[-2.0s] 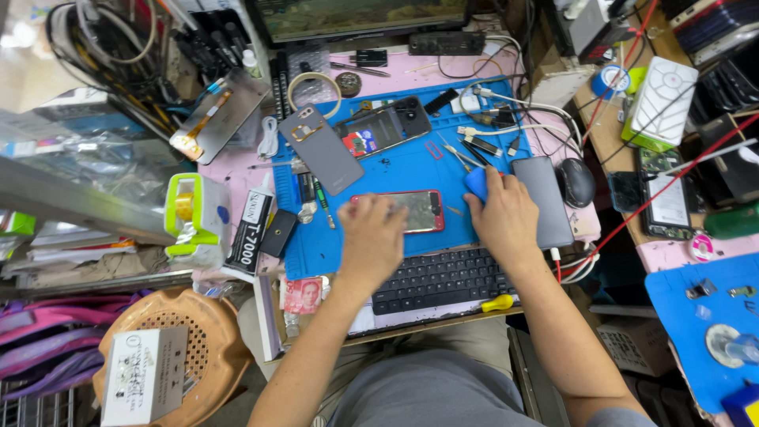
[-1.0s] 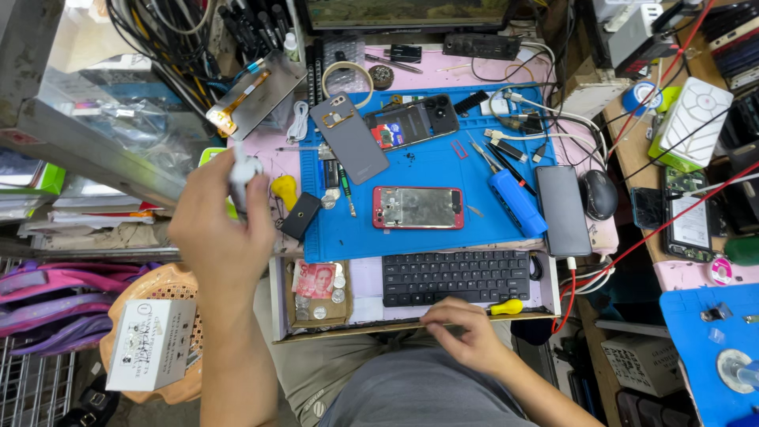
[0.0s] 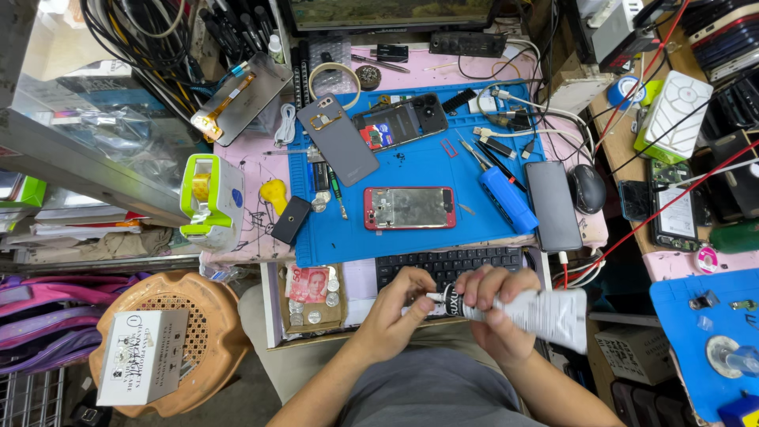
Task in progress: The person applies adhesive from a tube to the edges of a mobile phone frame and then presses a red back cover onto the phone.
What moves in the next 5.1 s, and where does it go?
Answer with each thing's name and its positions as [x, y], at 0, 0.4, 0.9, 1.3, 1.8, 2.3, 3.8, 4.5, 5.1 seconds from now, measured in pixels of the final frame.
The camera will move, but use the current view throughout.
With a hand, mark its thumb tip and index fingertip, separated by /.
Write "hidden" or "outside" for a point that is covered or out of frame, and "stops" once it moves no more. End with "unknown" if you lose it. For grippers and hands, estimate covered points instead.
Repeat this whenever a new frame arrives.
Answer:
white and black adhesive tube: [519, 312] [510, 230] [397, 153] [391, 162] [387, 164] [387, 159] [382, 139] [375, 143] [379, 134]
small white tube cap: [423, 304] [391, 276] [353, 245] hidden hidden hidden hidden hidden hidden
left hand: [426, 300]/[427, 297] [404, 276]/[403, 276] [360, 246]/[356, 236] [359, 245]/[363, 233] [360, 246]/[366, 233] [358, 248]/[371, 230] stops
right hand: [492, 315]/[507, 299] [493, 231]/[498, 218] [378, 145]/[381, 144] [368, 157]/[374, 156] [363, 162]/[370, 160] [364, 156]/[370, 154] [387, 107]/[362, 113] [371, 113]/[355, 120] [377, 103]/[359, 108]

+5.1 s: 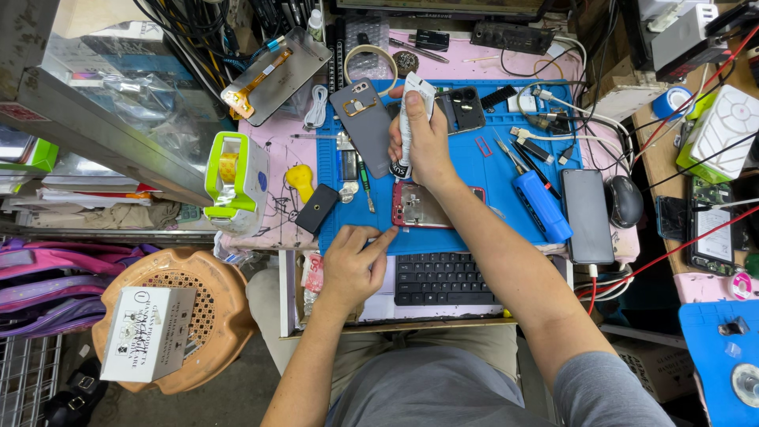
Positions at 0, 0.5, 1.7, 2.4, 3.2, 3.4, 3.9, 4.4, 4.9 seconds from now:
white and black adhesive tube: [409, 126] [421, 122] [460, 128] [488, 133] [523, 140] [526, 143] [537, 171] [543, 188] [542, 204]
right hand: [414, 94]/[392, 97] [429, 89]/[407, 93] [471, 93]/[449, 99] [501, 100]/[478, 105] [536, 113]/[516, 114] [540, 124]/[522, 121] [555, 153]/[537, 143] [565, 173]/[544, 161] [565, 192]/[540, 179]

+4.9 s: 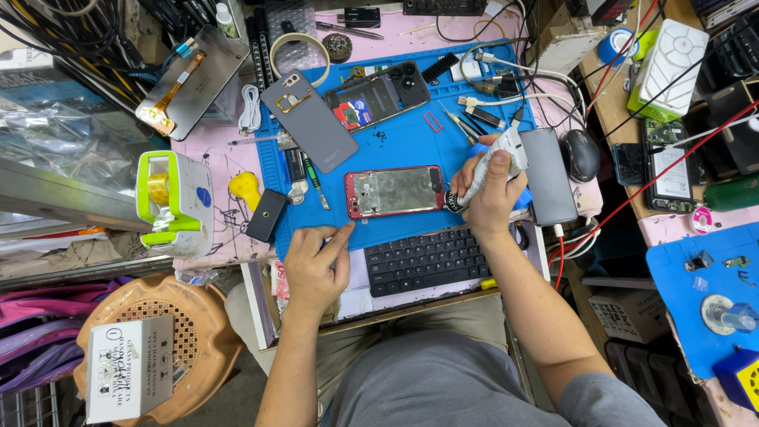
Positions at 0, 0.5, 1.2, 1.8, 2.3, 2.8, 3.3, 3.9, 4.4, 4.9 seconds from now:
white and black adhesive tube: [486, 168] [473, 167] [454, 167] [429, 169] [411, 168] [391, 168] [369, 166] [359, 149] [354, 125] [358, 114]
left hand: [341, 245]/[353, 224] [341, 245]/[353, 224] [342, 245]/[355, 223] [342, 244]/[353, 223] [342, 242]/[348, 222] [341, 238]/[333, 230] stops
right hand: [504, 153]/[482, 143] [488, 152]/[466, 142] [464, 151]/[444, 143] [439, 155]/[419, 145] unknown

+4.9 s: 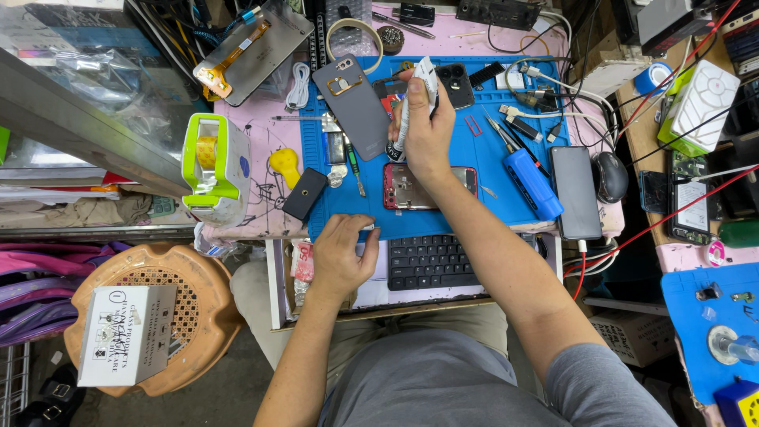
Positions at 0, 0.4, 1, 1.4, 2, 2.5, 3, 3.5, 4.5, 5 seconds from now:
white and black adhesive tube: [410, 109] [426, 108] [449, 111] [474, 112] [511, 120] [520, 131] [523, 152] [554, 170] [509, 250] [504, 247]
small white tube cap: [368, 227] [368, 228] [368, 229] [368, 230] [369, 230] [368, 230] [368, 230] [367, 230] [428, 255] [445, 250]
right hand: [415, 81]/[401, 78] [433, 79]/[417, 78] [460, 81]/[444, 80] [488, 82]/[469, 82] [533, 92]/[512, 90] [541, 105]/[520, 103] [543, 130]/[522, 125] [601, 143]/[556, 132] [543, 242]/[520, 226] [533, 237]/[510, 227]

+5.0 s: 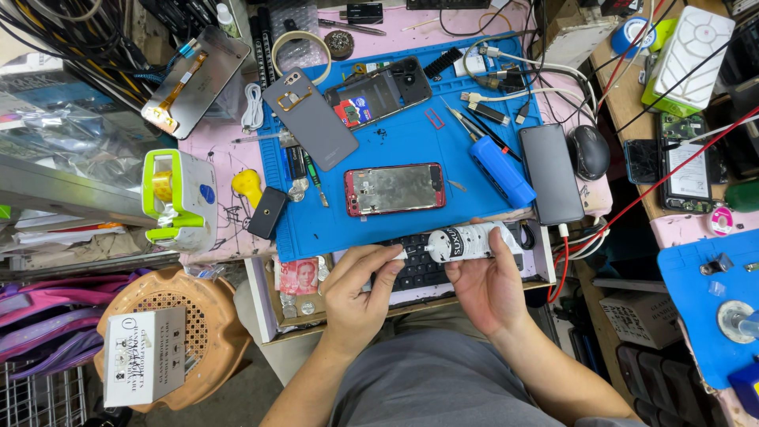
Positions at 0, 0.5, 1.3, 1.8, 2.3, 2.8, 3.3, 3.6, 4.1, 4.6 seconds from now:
white and black adhesive tube: [471, 242] [469, 244] [467, 261] [463, 270] [454, 281] [406, 275] [370, 294] stops
small white tube cap: [398, 254] [400, 255] [400, 275] [395, 285] [391, 299] [353, 291] [319, 287] [321, 284] stops
left hand: [399, 262]/[395, 246] [400, 262]/[397, 248] [393, 270]/[391, 277] [398, 280]/[395, 290] [389, 302]/[392, 301] [350, 296]/[352, 293] [321, 289]/[317, 281] [283, 209]/[285, 203] [347, 215]/[366, 206] [359, 211]/[370, 209]
right hand: [499, 229]/[476, 220] [498, 230]/[474, 221] [486, 254]/[474, 234] [480, 265]/[471, 242] [467, 277]/[458, 257] [446, 269]/[433, 259] [416, 303]/[409, 293] [416, 302]/[414, 298] [430, 283]/[427, 273] [427, 284]/[424, 274]

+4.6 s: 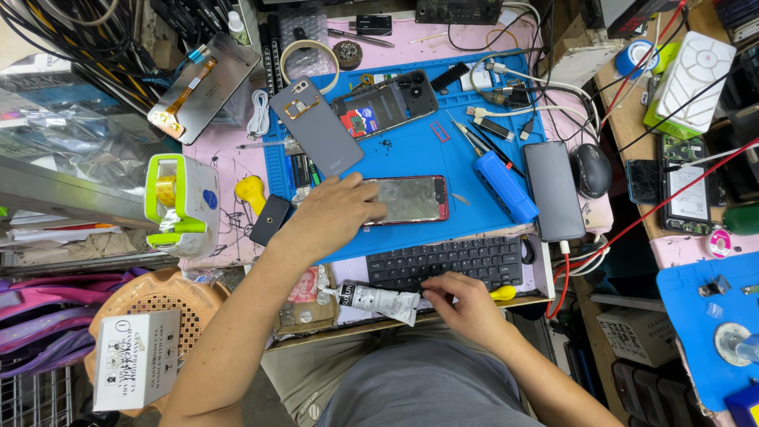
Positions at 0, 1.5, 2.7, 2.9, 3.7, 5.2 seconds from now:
black tweezers: [493, 148] [493, 148] [508, 125] [527, 114] [388, 216] [389, 213]
left hand: [363, 220]/[374, 219] [361, 217]/[369, 217] [340, 265]/[336, 260] [334, 244]/[331, 237] [364, 242]/[366, 212] [367, 245]/[367, 212]
right hand: [428, 294]/[425, 285] [466, 255]/[464, 244] [507, 120]/[501, 108] [538, 108]/[535, 101] [417, 223]/[408, 211] [410, 213]/[406, 207]

